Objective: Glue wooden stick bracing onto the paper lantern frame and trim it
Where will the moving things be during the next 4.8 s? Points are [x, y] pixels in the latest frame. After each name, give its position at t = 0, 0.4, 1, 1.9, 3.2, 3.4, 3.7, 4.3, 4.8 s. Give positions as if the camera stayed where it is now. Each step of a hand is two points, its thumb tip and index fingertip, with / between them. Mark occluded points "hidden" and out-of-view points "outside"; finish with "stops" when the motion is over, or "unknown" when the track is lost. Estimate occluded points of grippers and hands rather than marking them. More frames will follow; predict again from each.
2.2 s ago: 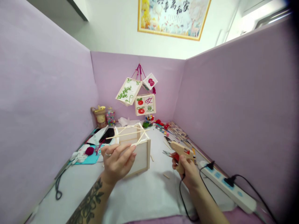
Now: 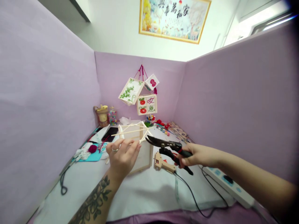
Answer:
black pruning shears: [168, 147] [164, 149] [164, 147] [166, 147] [181, 129] [179, 134] [170, 145] [182, 149] [182, 149]
short wooden stick: [142, 141] [140, 141] [141, 141] [142, 141] [134, 150] [136, 146] [139, 140] stops
left hand: [137, 144]/[139, 143] [138, 143]/[140, 143] [139, 143]/[141, 142] [141, 145]/[144, 144] [133, 152]/[134, 153] [142, 160]/[148, 160] [131, 147]/[136, 142] [134, 146]/[139, 141] [132, 146]/[138, 141]
right hand: [181, 164]/[181, 166] [178, 163]/[179, 163] [174, 164]/[173, 160] [174, 163]/[178, 163] [183, 142]/[191, 149] [178, 142]/[183, 142] [173, 147]/[175, 145] [151, 139]/[146, 139] [148, 140]/[142, 137]

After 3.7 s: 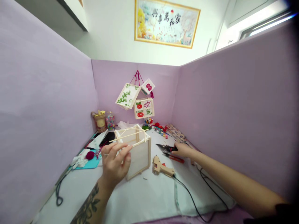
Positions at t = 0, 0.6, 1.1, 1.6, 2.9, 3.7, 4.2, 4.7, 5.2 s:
beige hot glue gun: [158, 166] [158, 166] [158, 166] [158, 166] [174, 138] [158, 149] [155, 148] [155, 148] [154, 152]
black pruning shears: [168, 149] [175, 155] stops
short wooden stick: [135, 145] [138, 144] [137, 144] [137, 144] hidden [142, 141] stops
left hand: [128, 153]/[132, 148] [130, 152]/[135, 146] [129, 151]/[135, 146] [130, 151]/[135, 146] [140, 133]/[142, 134] [140, 132]/[144, 140] stops
right hand: [171, 150]/[173, 148] [147, 144]/[143, 143] [145, 145]/[138, 142] [149, 144]/[141, 138] [172, 142]/[166, 144] [154, 155]/[152, 157] [150, 153]/[152, 159] [150, 153]/[153, 161] [148, 159]/[153, 165]

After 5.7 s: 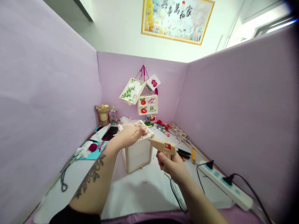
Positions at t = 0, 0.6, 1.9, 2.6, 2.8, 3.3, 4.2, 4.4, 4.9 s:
beige hot glue gun: [164, 147] [166, 148] [163, 162] stops
left hand: [146, 127]/[148, 136] [146, 127]/[147, 135] [143, 125]/[141, 131] stops
right hand: [158, 152]/[159, 158] [159, 152]/[160, 159] [154, 129]/[152, 128] [154, 129]/[150, 129] [153, 130]/[150, 129] [151, 133]/[147, 131] [151, 133]/[147, 130] [149, 134]/[143, 134] [147, 136]/[141, 134]

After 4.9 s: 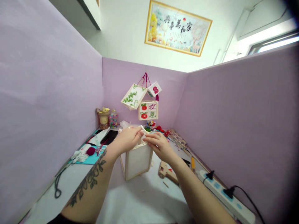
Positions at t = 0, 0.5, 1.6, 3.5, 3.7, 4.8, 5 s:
left hand: [142, 131]/[141, 136] [142, 131]/[140, 137] [124, 118]/[129, 121] [111, 154]/[107, 152] [108, 160]/[105, 159] [105, 166]/[109, 163] [116, 167]/[115, 173]
right hand: [148, 142]/[142, 140] [148, 142]/[141, 140] [176, 204]/[175, 199] [181, 206]/[177, 204] [151, 163]/[148, 166] [146, 178]/[143, 180] [147, 179]/[143, 181]

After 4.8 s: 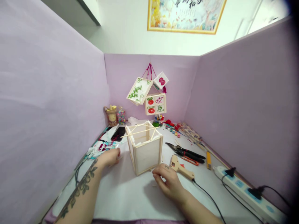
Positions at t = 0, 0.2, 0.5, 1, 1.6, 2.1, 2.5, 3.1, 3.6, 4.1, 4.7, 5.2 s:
long thin wooden stick: hidden hidden [138, 136] [153, 131] [154, 138] [153, 139] [153, 139] [138, 138] [137, 136] [133, 137] [131, 138] [121, 137]
left hand: [116, 161]/[119, 158] [124, 163]/[124, 169] [130, 138]/[134, 137] [141, 132]/[141, 134] [142, 137]/[144, 140] [143, 137]/[145, 141] [144, 137]/[147, 139] [124, 129]/[127, 127] [132, 156]/[135, 136] [134, 156]/[135, 136] [131, 151]/[135, 136] [126, 154]/[131, 138]
right hand: [156, 175]/[152, 176] [156, 175]/[153, 177] [156, 174]/[153, 177] [155, 174]/[152, 178] [154, 175]/[152, 179] [154, 175]/[152, 180] [154, 176]/[151, 180] [154, 176]/[152, 181] [154, 176]/[152, 180] [153, 176]/[152, 181] [154, 177]/[152, 181] [139, 137]/[137, 135]

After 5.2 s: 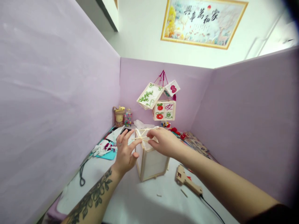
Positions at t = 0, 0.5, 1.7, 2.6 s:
left hand: [139, 156]/[142, 141] [141, 155]/[142, 141] [137, 152]/[142, 137] [134, 150]/[141, 136]

